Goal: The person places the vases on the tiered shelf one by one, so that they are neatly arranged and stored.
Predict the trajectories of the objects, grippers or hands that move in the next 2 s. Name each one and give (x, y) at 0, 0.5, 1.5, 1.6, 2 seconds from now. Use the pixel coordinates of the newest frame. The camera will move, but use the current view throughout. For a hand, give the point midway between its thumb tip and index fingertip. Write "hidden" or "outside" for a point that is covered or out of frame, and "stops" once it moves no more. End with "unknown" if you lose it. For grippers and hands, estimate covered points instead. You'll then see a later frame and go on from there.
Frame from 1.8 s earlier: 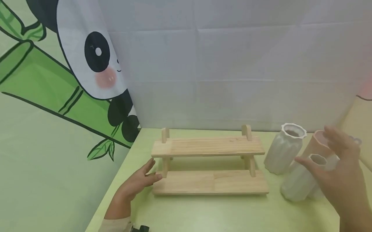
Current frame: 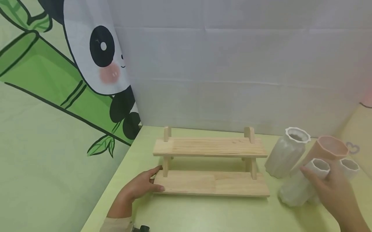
white tapered ribbed vase: (303, 184) (305, 176) (276, 168) (273, 168) (264, 169)
right hand: (302, 160) (299, 156) (271, 147) (268, 147) (260, 148)

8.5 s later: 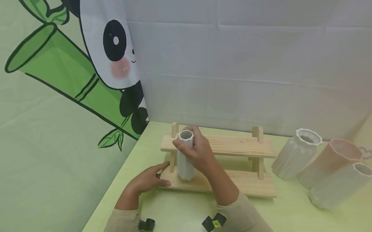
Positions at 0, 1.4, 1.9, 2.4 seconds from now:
right hand: (174, 138) (168, 138) (204, 141) (281, 143)

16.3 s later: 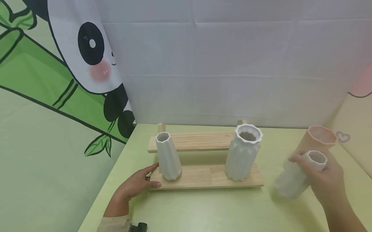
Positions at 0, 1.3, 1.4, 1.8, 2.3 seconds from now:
white tapered ribbed vase: (299, 175) (267, 173) (266, 173) (257, 173) (245, 173)
right hand: (291, 156) (260, 156) (257, 157) (248, 157) (236, 157)

